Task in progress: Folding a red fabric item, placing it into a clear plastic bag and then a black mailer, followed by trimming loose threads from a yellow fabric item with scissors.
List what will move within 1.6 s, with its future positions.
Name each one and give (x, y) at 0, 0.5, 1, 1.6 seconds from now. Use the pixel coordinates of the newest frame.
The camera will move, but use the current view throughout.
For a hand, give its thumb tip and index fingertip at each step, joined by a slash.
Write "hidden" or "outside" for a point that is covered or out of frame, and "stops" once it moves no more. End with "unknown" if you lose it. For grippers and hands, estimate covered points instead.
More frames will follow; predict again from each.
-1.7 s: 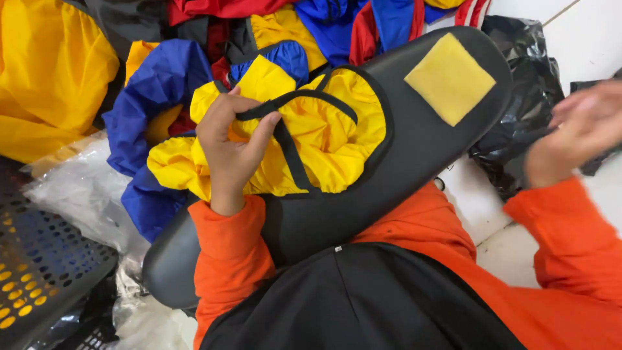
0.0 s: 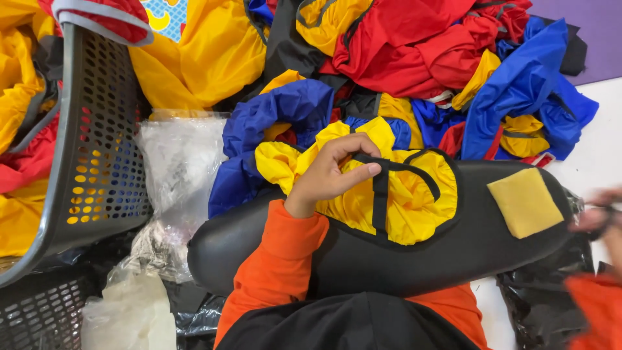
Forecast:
yellow fabric item with black trim: (374, 190) (355, 177) (354, 166) (353, 156)
black-handled scissors: hidden (422, 142) (402, 159) (406, 157)
left hand: (374, 164)/(380, 159) (361, 163)/(364, 153) (367, 149)/(367, 134) (365, 153)/(368, 141)

